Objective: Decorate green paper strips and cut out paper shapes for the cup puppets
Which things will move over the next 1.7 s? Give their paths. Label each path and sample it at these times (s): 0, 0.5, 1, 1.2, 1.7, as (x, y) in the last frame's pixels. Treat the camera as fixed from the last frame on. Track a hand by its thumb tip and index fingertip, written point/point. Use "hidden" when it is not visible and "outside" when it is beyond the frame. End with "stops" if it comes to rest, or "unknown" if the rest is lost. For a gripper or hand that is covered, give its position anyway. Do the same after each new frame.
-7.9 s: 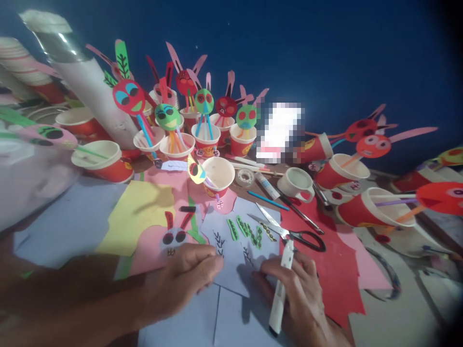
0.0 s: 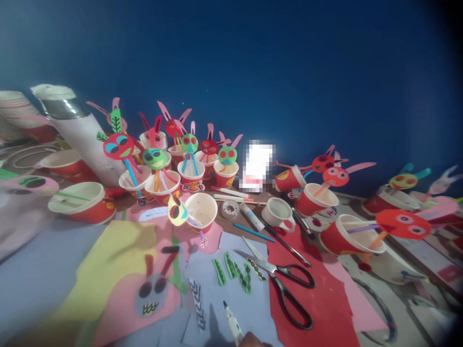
white marker pen: (235, 328) (235, 331) outside outside outside
right hand: (275, 261)/(262, 248) (262, 303)/(249, 288) outside outside outside/(255, 342)

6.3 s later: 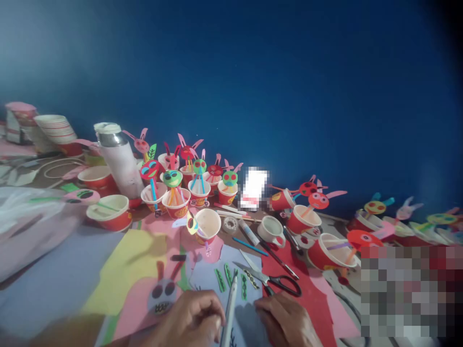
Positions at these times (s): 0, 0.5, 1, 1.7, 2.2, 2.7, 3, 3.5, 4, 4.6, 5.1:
white marker pen: (230, 310) (230, 310) (226, 319) (302, 304) (273, 294) (261, 304) (263, 310) (246, 320) (256, 276) (240, 289) (243, 321)
pale blue paper leaf with black veins: (234, 339) (234, 339) (234, 339) (234, 339) (234, 339) (234, 339) (234, 339) (234, 323) hidden hidden hidden
pale blue paper leaf with black veins: hidden (203, 296) (203, 296) (203, 296) (203, 296) (203, 296) (203, 296) (211, 291) hidden hidden hidden
yellow-green paper strip with black pattern: (252, 280) (252, 280) (252, 280) (252, 280) (251, 279) (242, 281) (243, 280) (243, 280) (242, 281) hidden hidden
left hand: (221, 325)/(219, 335) (209, 298)/(204, 322) outside outside/(240, 340) outside/(225, 336) outside/(209, 329) (211, 339)/(215, 319) (209, 329)/(215, 324) (214, 321)/(224, 318) (148, 298)/(157, 289) (156, 311)/(158, 289)
right hand: (263, 309)/(255, 310) (272, 299)/(271, 294) (243, 298)/(234, 309) (280, 291)/(277, 288) (266, 288)/(257, 282) (254, 300)/(248, 291) (251, 306)/(246, 297) (245, 316)/(231, 305) (249, 278)/(244, 270) (235, 289)/(227, 284) (235, 317)/(225, 311)

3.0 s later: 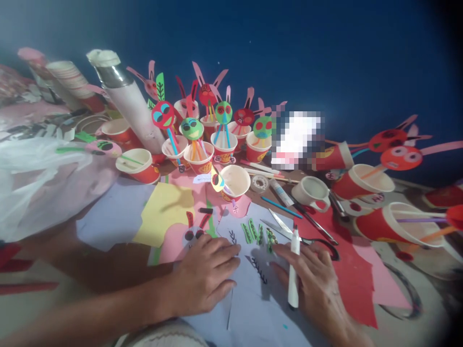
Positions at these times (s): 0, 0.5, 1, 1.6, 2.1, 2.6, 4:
white marker pen: (294, 267) (273, 269) (288, 236) (268, 243) (271, 273) (269, 275) (263, 274)
left hand: (238, 278)/(241, 264) (235, 268)/(241, 265) (240, 263)/(249, 262) (179, 239)/(186, 233) (188, 246)/(188, 231) (190, 244)/(184, 232) (187, 230)/(181, 232)
right hand: (278, 259)/(274, 251) (270, 264)/(257, 254) (278, 235)/(272, 227) (261, 241)/(253, 236) (262, 265)/(251, 260) (259, 266)/(250, 260) (255, 265)/(244, 261)

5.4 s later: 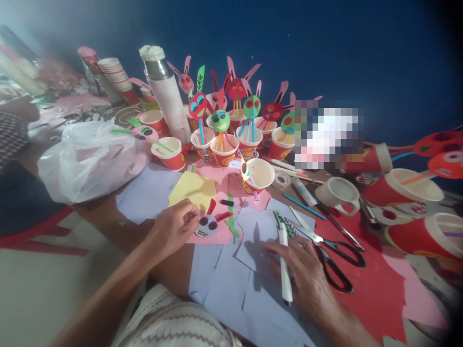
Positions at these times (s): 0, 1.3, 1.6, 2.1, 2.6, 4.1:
white marker pen: (285, 262) (308, 257) (310, 257) (335, 256) (336, 257) (329, 259)
pale blue paper bunny face with red ears: (207, 227) (271, 250) (272, 249) (289, 239) (290, 238) (284, 242)
left hand: (197, 217)/(196, 221) (262, 231)/(255, 236) (244, 224)/(241, 230) (189, 209)/(188, 216) (224, 221)/(225, 223) (228, 222)/(226, 229)
right hand: (277, 257)/(266, 250) (287, 248)/(287, 247) (290, 248)/(291, 246) (304, 238)/(309, 231) (306, 238)/(312, 231) (300, 240)/(305, 231)

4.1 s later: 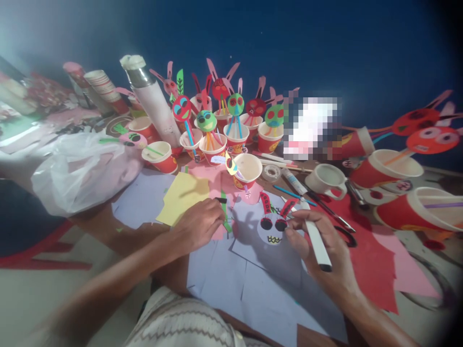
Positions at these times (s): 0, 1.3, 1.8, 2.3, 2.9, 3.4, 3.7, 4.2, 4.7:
white marker pen: (315, 241) (312, 236) (306, 233) (318, 232) (309, 232) (311, 230) (310, 230) stops
left hand: (222, 217)/(221, 225) (171, 203)/(170, 207) unknown
right hand: (288, 227)/(292, 218) (287, 225)/(291, 217) (284, 224)/(287, 216) (291, 220)/(295, 211) (285, 221)/(287, 212) (287, 219)/(289, 211) (287, 219)/(287, 211) (285, 218)/(284, 210) unknown

